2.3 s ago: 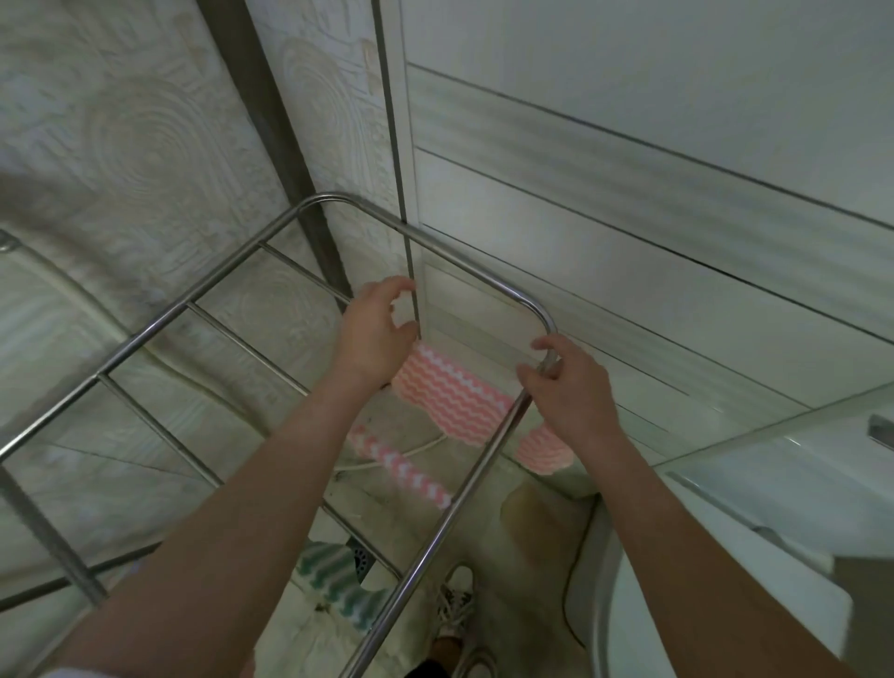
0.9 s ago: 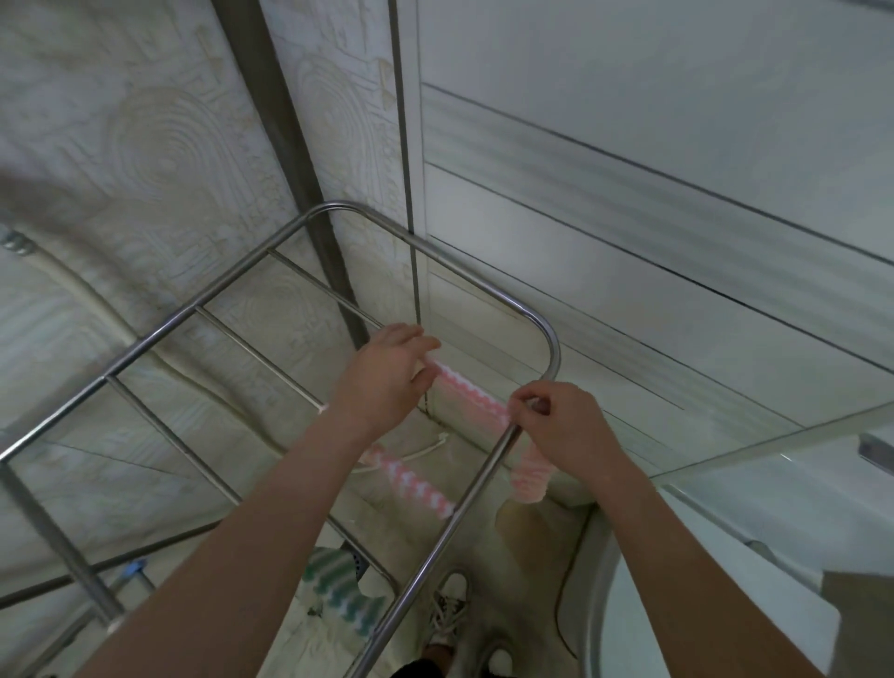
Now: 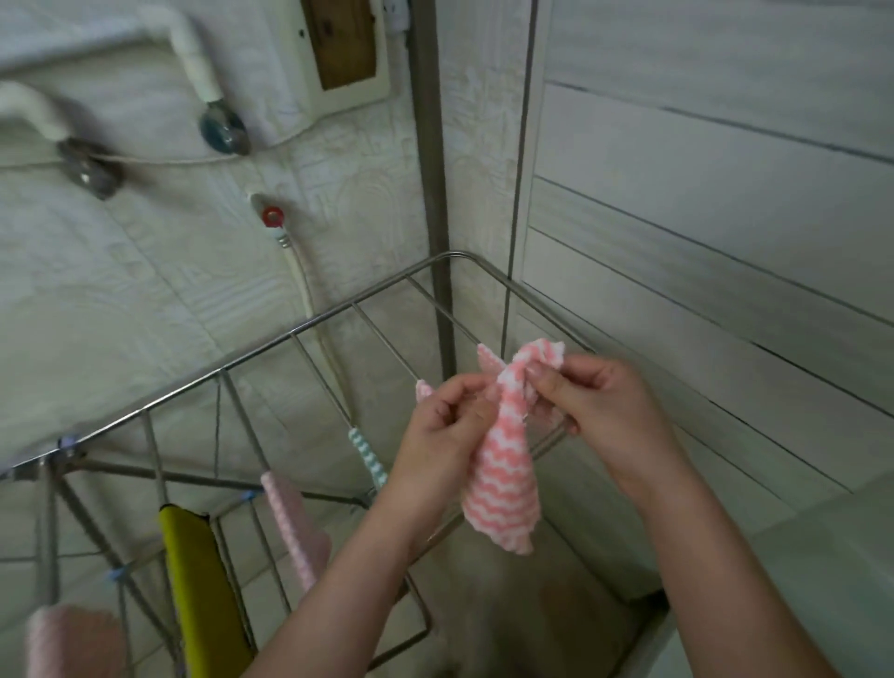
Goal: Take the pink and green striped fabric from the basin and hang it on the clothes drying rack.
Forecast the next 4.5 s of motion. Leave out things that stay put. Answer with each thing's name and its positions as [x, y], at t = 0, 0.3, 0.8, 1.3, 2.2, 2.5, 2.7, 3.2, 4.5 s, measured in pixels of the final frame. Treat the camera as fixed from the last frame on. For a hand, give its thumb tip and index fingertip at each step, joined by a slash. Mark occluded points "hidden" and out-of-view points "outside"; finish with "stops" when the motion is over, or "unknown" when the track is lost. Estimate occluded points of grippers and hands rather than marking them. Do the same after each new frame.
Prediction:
pink and white striped cloth: [507, 447] [382, 416] [194, 420] [225, 366] [311, 384] [303, 363] [308, 353] [307, 356] [286, 378]
left hand: [504, 394]/[516, 389] [378, 384]/[390, 375] [207, 340]/[209, 354] [190, 341]/[190, 344] [308, 334]/[308, 297] [323, 370]/[296, 333] [320, 367]/[290, 329] [331, 381]/[300, 340] [260, 404]/[269, 406]
right hand: [527, 366]/[515, 366] [382, 353]/[372, 368] [262, 307]/[276, 346] [262, 313]/[274, 341] [359, 370]/[375, 378] [312, 378]/[323, 392] [316, 379]/[321, 387] [321, 389]/[330, 401] [338, 407]/[343, 413]

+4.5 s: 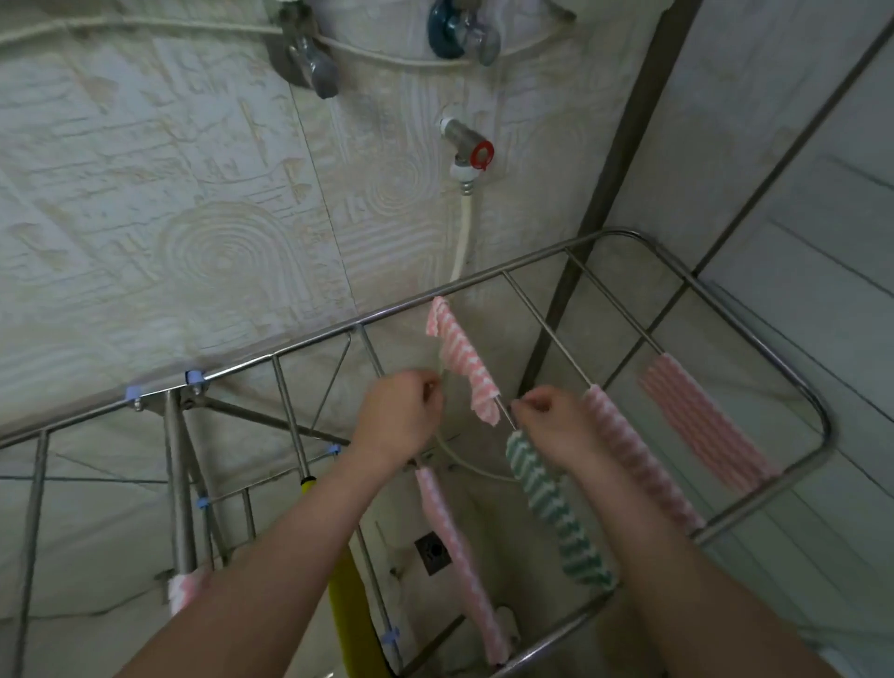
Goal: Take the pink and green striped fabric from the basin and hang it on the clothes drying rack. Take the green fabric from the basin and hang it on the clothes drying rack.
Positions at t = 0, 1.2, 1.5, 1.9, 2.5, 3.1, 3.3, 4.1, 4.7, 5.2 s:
left hand: [436, 385]/[438, 386] [450, 304]/[445, 315] [411, 320]/[427, 313] [448, 310]/[448, 308] [471, 341]/[453, 305] [468, 364]/[462, 323] [494, 416]/[498, 386] outside outside unknown
right hand: [512, 402]/[513, 409] [494, 378]/[490, 387] [480, 382]/[486, 376] [489, 381]/[496, 396] [494, 387]/[496, 389] [520, 406]/[515, 395] [556, 461]/[550, 481] outside outside unknown

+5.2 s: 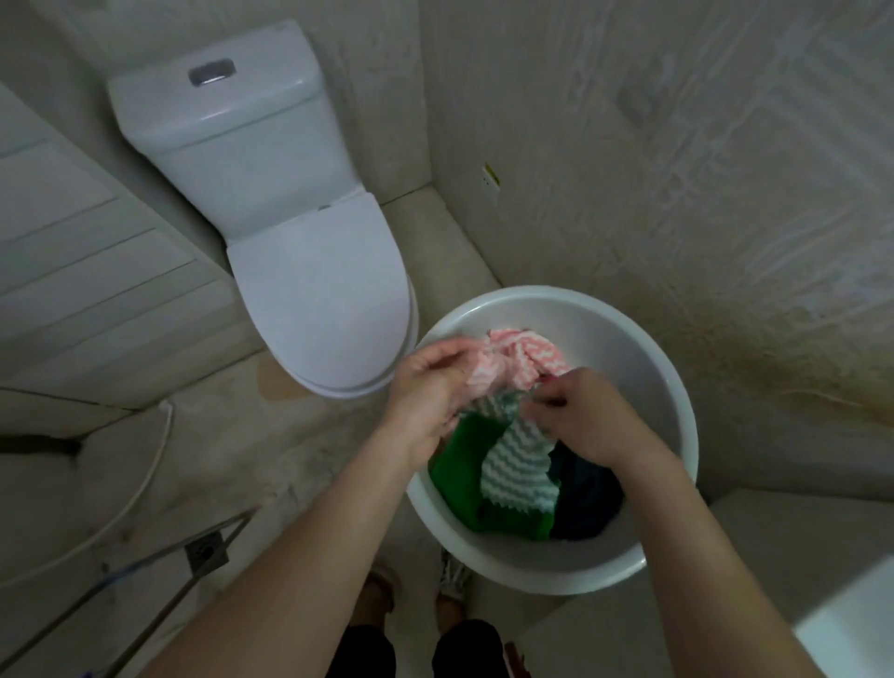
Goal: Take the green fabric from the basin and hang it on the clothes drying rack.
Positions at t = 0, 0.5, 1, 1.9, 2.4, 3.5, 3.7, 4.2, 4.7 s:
pink and white striped cloth: [485, 368] [448, 498] [398, 481] [211, 609] hidden hidden hidden hidden hidden
green and white striped cloth: [518, 461] [508, 412] [439, 430] [287, 537] hidden hidden hidden hidden hidden
solid green cloth: [468, 475] [468, 475] [489, 489] [453, 448] outside hidden hidden hidden hidden
left hand: [477, 355]/[482, 342] [491, 385]/[500, 410] [435, 380]/[433, 398] [324, 403]/[333, 395] unknown
right hand: [523, 403]/[545, 428] [538, 351]/[520, 351] [481, 455]/[488, 451] [363, 404]/[354, 391] unknown

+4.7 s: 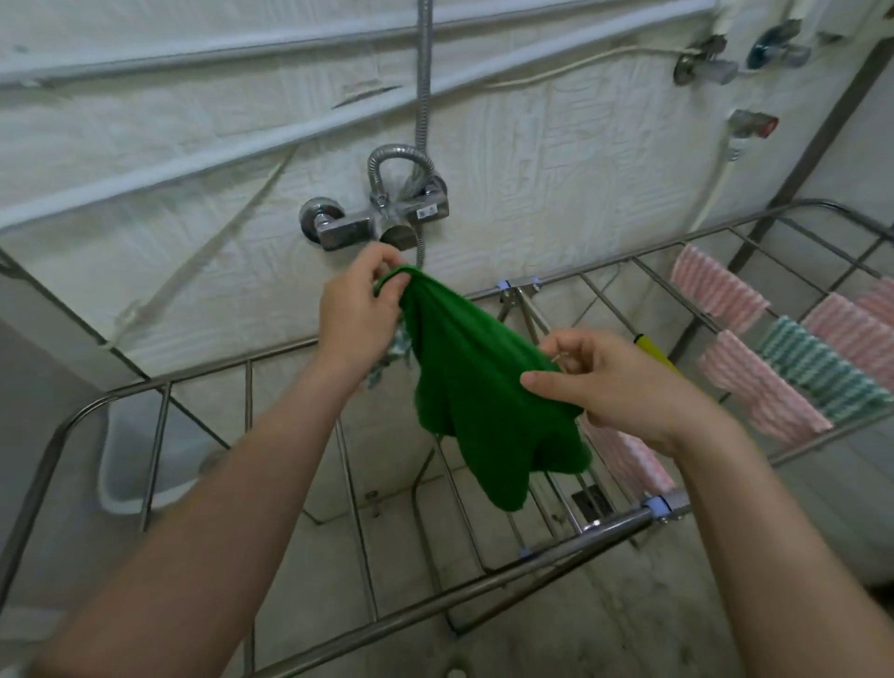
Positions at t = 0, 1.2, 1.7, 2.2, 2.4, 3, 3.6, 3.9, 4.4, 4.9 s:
pink and white striped cloth: hidden hidden [393, 519] [393, 490] [393, 480] [393, 455] [290, 458] [305, 471] [328, 489] [348, 505]
green and white striped cloth: [393, 350] [351, 446] [405, 486] [420, 486] [398, 532] [427, 428] [325, 450] [313, 494] [360, 502] [370, 503]
solid green cloth: [486, 391] [413, 462] [460, 475] [457, 467] [478, 448] [502, 460] [417, 460] [416, 493] [460, 482] [455, 484]
left hand: [406, 274]/[408, 269] [383, 390]/[385, 377] [440, 434]/[444, 403] [454, 426]/[457, 367] [454, 471]/[451, 458] [452, 383]/[465, 384] [361, 429]/[384, 444] [342, 462]/[366, 483] [417, 436]/[410, 429] [436, 444]/[434, 445]
right hand: [521, 377]/[534, 388] [451, 541]/[405, 516] [450, 430]/[444, 418] [461, 424]/[452, 400] [481, 402]/[481, 386] [536, 435]/[539, 436] [410, 513]/[412, 506] [353, 562]/[357, 544] [469, 533]/[459, 496] [473, 558]/[468, 543]

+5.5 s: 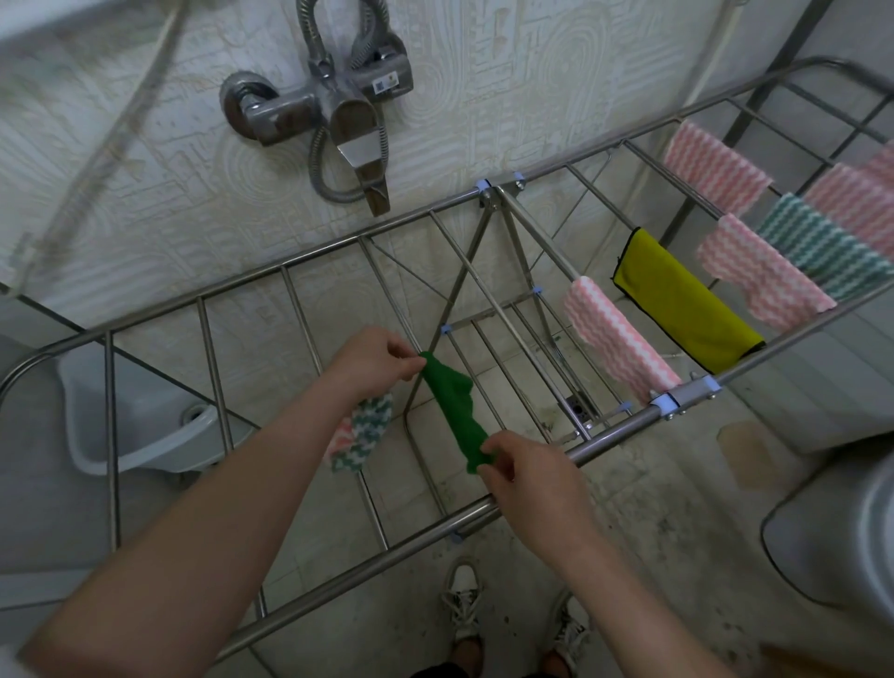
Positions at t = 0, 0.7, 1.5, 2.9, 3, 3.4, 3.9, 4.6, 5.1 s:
pink and white striped cloth: [338, 442] [378, 432] [442, 416] [590, 434] [585, 439] [619, 452] [626, 456] [634, 461] [616, 437]
green and white striped cloth: [365, 431] [364, 430] [445, 350] [555, 359] [565, 371] [559, 401] [539, 369] [563, 430] [534, 406]
solid green cloth: [455, 408] [450, 410] [470, 438] stops
left hand: [424, 356]/[421, 361] [420, 360]/[417, 361] [427, 328]/[428, 306] [547, 345]/[540, 320] [567, 349]/[565, 317] [577, 365]/[562, 364] [512, 298]/[521, 288] [553, 421]/[562, 418] [569, 397]/[543, 384]
right hand: [479, 460]/[477, 439] [479, 452]/[479, 445] [444, 381]/[424, 362] [578, 301]/[551, 324] [566, 305]/[529, 336] [571, 316]/[563, 384] [594, 346]/[569, 358] [593, 337]/[598, 390] [621, 315]/[582, 355]

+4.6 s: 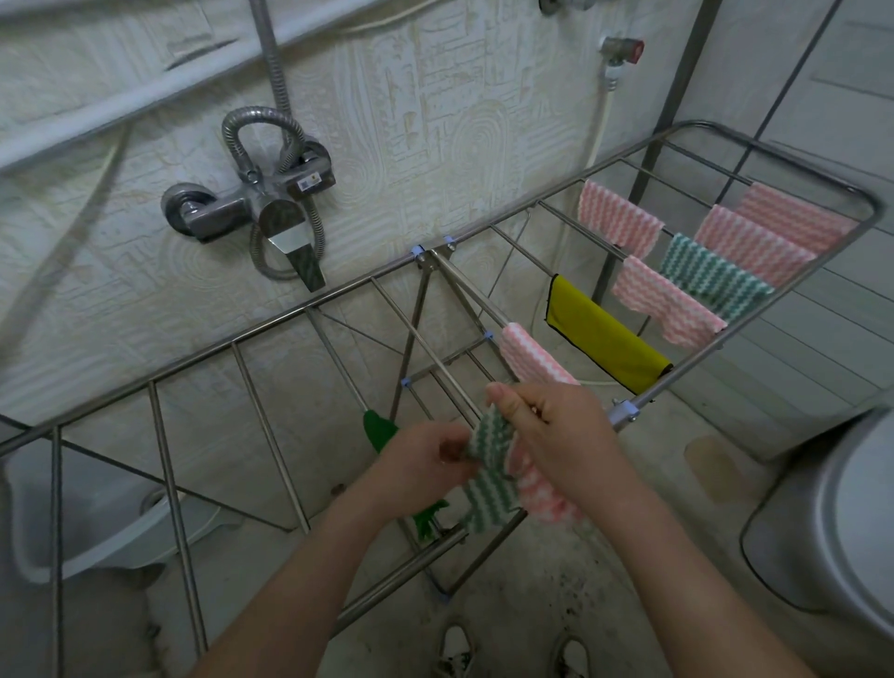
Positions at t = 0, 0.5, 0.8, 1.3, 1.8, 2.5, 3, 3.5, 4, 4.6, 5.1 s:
pink and white striped cloth: [542, 489] [531, 470] [540, 485] [547, 505] [550, 540] [566, 484] [547, 530] [551, 523] hidden hidden [469, 467]
green and white striped cloth: [490, 468] [459, 440] [460, 429] [456, 420] [484, 394] [503, 392] [481, 387] [469, 382] [445, 421] stops
solid green cloth: [391, 447] [391, 447] [391, 447] [391, 447] [391, 447] [391, 447] [391, 447] [391, 447] [390, 462] [394, 474] [415, 492]
left hand: [482, 461]/[491, 458] [484, 438]/[469, 428] [440, 416]/[446, 435] [439, 417]/[452, 419] [451, 365]/[457, 376] [487, 340]/[484, 331] [448, 371]/[442, 363] [445, 388]/[441, 387] [421, 532]/[418, 510] [410, 541]/[425, 523] [442, 489]/[408, 433]
right hand: [492, 383]/[510, 429] [515, 361]/[500, 398] [526, 385]/[527, 424] [543, 412]/[554, 447] [528, 444]/[535, 480] [581, 395]/[565, 421] [512, 448]/[517, 458] [507, 439]/[509, 440] [446, 500]/[439, 498] [441, 506]/[448, 498] [478, 422]/[463, 401]

